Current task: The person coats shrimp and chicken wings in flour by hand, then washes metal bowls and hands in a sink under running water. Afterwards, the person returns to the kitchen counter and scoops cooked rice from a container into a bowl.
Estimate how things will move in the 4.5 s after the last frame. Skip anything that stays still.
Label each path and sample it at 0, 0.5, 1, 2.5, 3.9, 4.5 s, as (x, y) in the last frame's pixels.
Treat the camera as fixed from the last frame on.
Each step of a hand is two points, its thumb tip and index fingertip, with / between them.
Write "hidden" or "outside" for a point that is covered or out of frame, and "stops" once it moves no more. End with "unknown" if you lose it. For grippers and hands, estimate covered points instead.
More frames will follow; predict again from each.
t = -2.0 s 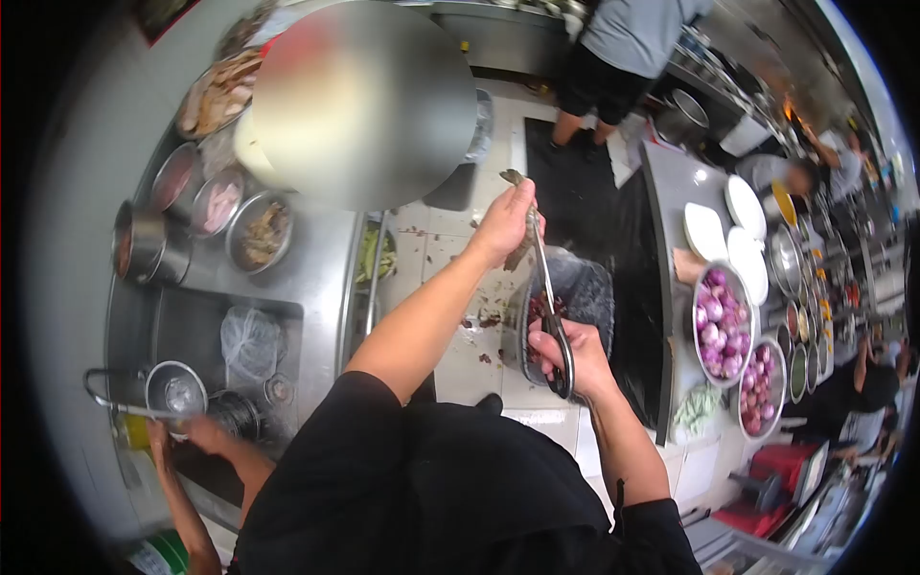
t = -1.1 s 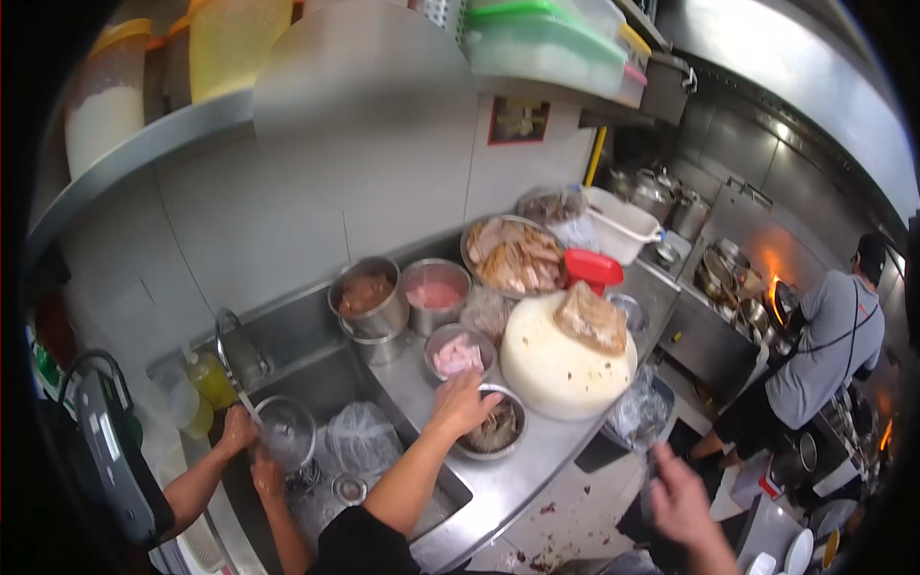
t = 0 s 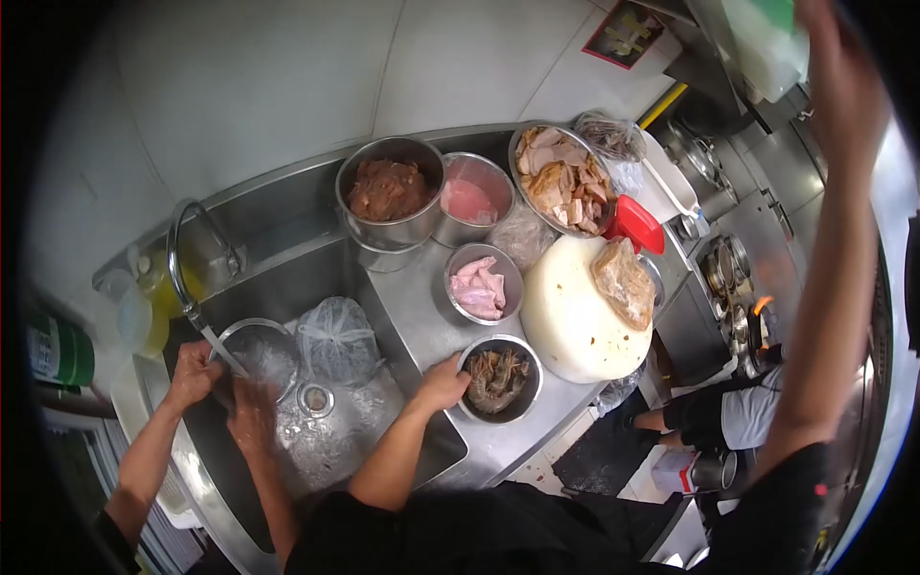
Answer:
steel bowl of shrimp: (497, 379) (412, 382) (546, 459) hidden hidden outside
steel bowl of chicken wings: (482, 285) (486, 292) (634, 573) hidden hidden hidden
left hand: (466, 374)/(464, 356) (369, 394)/(366, 373) (515, 453)/(522, 432) unknown
right hand: (772, 46)/(765, 29) (497, 312)/(496, 318) outside/(625, 573) unknown

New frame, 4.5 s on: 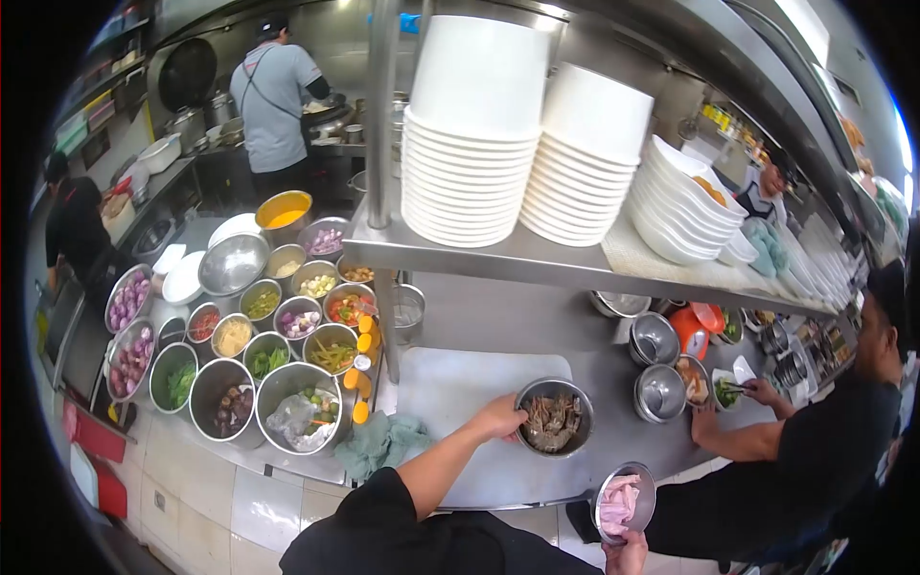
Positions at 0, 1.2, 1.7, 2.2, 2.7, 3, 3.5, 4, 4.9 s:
steel bowl of shrimp: (552, 418) (678, 555) outside (804, 536) (800, 457) (780, 452) (774, 449) (778, 454) (831, 386)
steel bowl of chicken wings: (624, 503) outside outside hidden (812, 538) (831, 456) (802, 407) (801, 404) (810, 395)
left hand: (525, 413)/(527, 409) (672, 539)/(680, 534) outside/(751, 573) (799, 534)/(799, 535) (796, 455)/(795, 453) (777, 448)/(773, 446) (772, 454)/(763, 450) (779, 465)/(771, 460) (835, 394)/(830, 385)
right hand: (625, 531)/(627, 518) outside outside unknown

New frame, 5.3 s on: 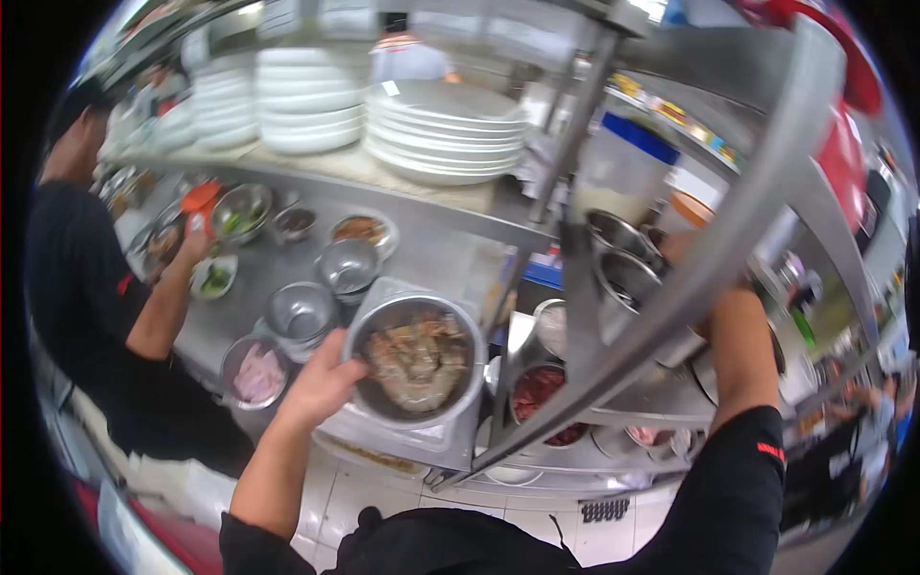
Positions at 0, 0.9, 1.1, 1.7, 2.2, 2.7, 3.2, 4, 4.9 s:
steel bowl of shrimp: (415, 359) (416, 375) (420, 368) (419, 378) (393, 347) (406, 301) (424, 287) (385, 265) (371, 261)
left hand: (361, 370)/(365, 349) (374, 386)/(378, 372) (382, 375)/(393, 360) (385, 377)/(402, 356) (366, 356)/(379, 338) (379, 305)/(383, 294) (403, 293)/(422, 265) (351, 280)/(371, 241) (332, 277)/(340, 233)
right hand: (667, 253)/(668, 253) (661, 238)/(662, 240) (717, 231)/(717, 232) (429, 367)/(433, 361) (394, 374)/(412, 318) (461, 340)/(465, 342) (427, 311)/(442, 316) (426, 337)/(429, 330) (433, 338)/(432, 339)

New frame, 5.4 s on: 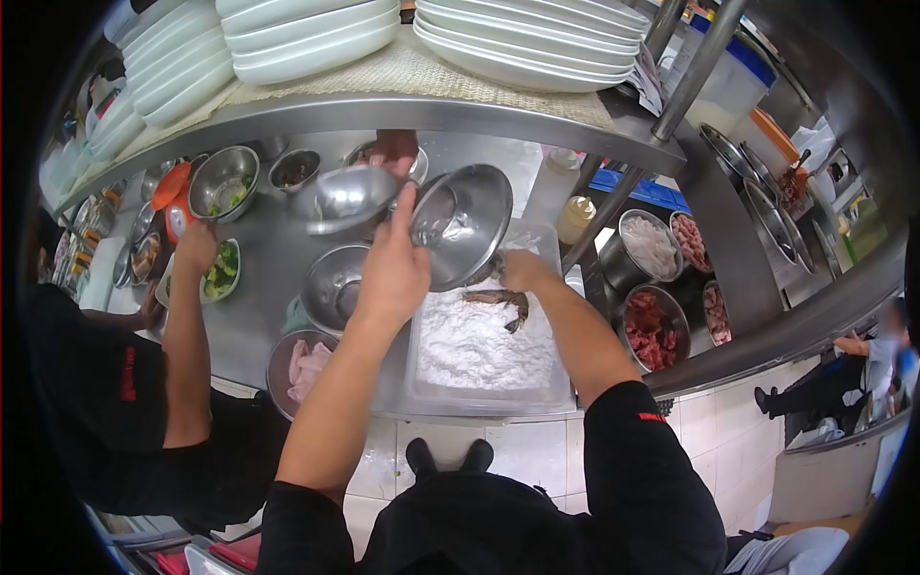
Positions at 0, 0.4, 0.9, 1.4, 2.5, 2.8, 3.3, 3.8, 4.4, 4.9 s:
steel bowl of shrimp: (460, 226) (471, 251) (454, 208) (399, 211) (442, 223) (444, 225) (476, 233) (446, 211) (448, 210) (455, 210)
raw shrimp: (503, 299) (503, 299) (503, 299) (503, 299) (503, 299) (503, 299) (503, 299) (521, 291) hidden hidden
left hand: (413, 250)/(408, 187) (445, 266)/(427, 222) (430, 231)/(403, 201) (367, 247)/(357, 223) (415, 257)/(394, 220) (428, 247)/(398, 199) (455, 249)/(427, 216) (418, 235)/(398, 202) (422, 232)/(399, 198) (429, 231)/(407, 197)
right hand: (507, 274)/(511, 268) (527, 236)/(545, 218) (510, 248)/(511, 241) (478, 266)/(485, 249) (473, 265)/(481, 255) (508, 257)/(515, 247) (533, 210)/(538, 209) (510, 267)/(514, 251) (484, 278)/(482, 267) (505, 262)/(506, 257)

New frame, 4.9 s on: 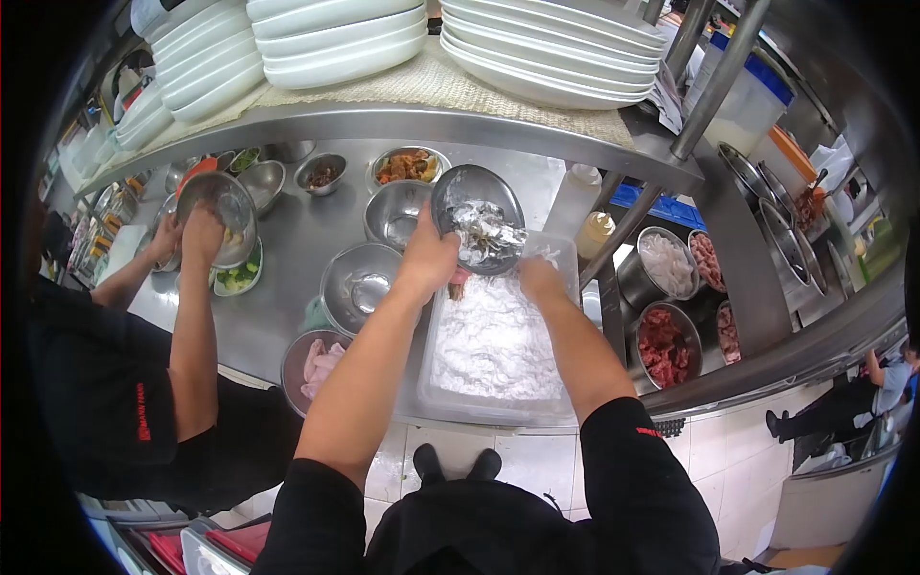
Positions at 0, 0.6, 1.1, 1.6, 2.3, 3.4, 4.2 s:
steel bowl of shrimp: (477, 220) (490, 235) (479, 215) (456, 217) (465, 217) (495, 235) (298, 205)
left hand: (450, 240)/(430, 205) (462, 252)/(444, 206) (452, 230)/(440, 204) (425, 237)/(416, 210) (436, 233)/(416, 207) (469, 249)/(456, 220) (276, 234)/(284, 226)
right hand: (524, 273)/(525, 268) (563, 252)/(552, 238) (537, 252)/(541, 248) (468, 274)/(473, 269) (482, 290)/(482, 278) (533, 229)/(531, 207) (563, 257)/(559, 255)

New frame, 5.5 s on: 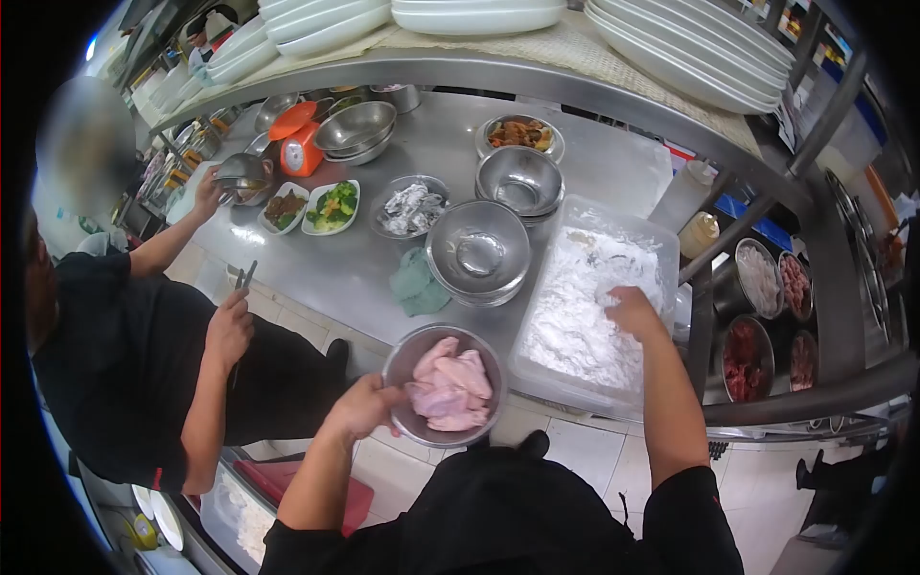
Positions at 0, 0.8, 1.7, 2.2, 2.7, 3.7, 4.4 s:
steel bowl of chicken wings: (444, 385) (620, 277) (626, 249) (624, 252) (620, 251) (606, 266) (610, 263)
left hand: (406, 391)/(411, 390) (609, 289)/(598, 256) (609, 265)/(598, 224) (604, 266)/(590, 227) (611, 268)/(591, 224) (581, 297)/(569, 252) (594, 281)/(571, 238)
right hand: (606, 311)/(608, 295) (615, 299)/(622, 247) (610, 280)/(616, 225) (604, 292)/(605, 231) (589, 266)/(609, 226) (580, 253)/(575, 246) (614, 295)/(609, 241)

